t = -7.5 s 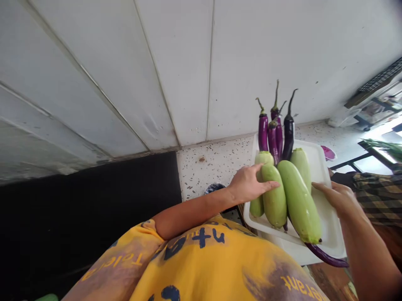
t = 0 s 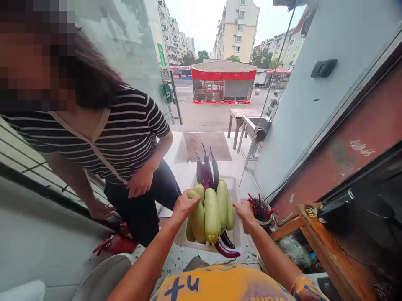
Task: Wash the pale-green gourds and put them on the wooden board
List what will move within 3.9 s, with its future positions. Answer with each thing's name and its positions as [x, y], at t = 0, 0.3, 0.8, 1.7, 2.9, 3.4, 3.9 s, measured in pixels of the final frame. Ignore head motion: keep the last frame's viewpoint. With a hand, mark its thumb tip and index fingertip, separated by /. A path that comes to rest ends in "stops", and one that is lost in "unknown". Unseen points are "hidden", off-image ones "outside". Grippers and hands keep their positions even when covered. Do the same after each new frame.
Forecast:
white plastic tray: [210, 216] [215, 159] [227, 130] [249, 109] [257, 128] [256, 130] [259, 118]
pale-green gourd: [197, 216] [206, 165] [220, 136] [245, 120] [253, 139] [252, 140] [253, 133]
pale-green gourd: [212, 215] [216, 167] [227, 140] [251, 123] [259, 142] [257, 144] [258, 134]
pale-green gourd: [224, 203] [223, 158] [233, 133] [255, 115] [261, 135] [259, 137] [260, 128]
pale-green gourd: [193, 213] [204, 164] [218, 135] [244, 117] hidden hidden hidden
bunch of purple eggplants: [207, 174] [212, 141] [226, 123] [250, 108] [252, 129] [251, 131] [254, 121]
left hand: [197, 196]/[194, 192] [206, 153]/[202, 153] [222, 126]/[219, 129] [246, 112]/[244, 116] unknown
right hand: [235, 203]/[233, 206] [231, 159]/[230, 161] [239, 135]/[238, 136] [261, 119]/[260, 120] [265, 136]/[265, 137] [263, 138]/[263, 139] [262, 128]/[267, 128]

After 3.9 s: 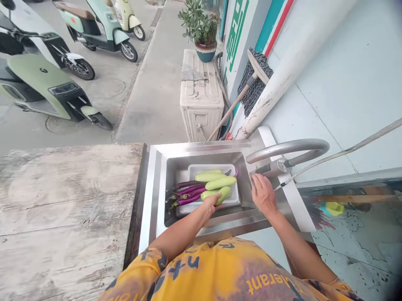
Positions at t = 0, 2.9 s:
pale-green gourd: [215, 196] [215, 169]
left hand: [221, 193]/[217, 195] [221, 176]/[213, 169]
right hand: [254, 187]/[251, 175] [213, 168]/[211, 171]

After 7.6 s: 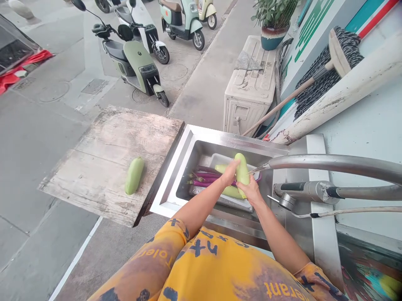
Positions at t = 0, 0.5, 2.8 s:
pale-green gourd: [242, 173] [241, 171] [229, 167]
left hand: [243, 161]/[242, 162] [241, 165]/[240, 162] [238, 157]/[230, 157]
right hand: [236, 182]/[242, 172] [235, 181]/[242, 172] [235, 177]/[233, 185]

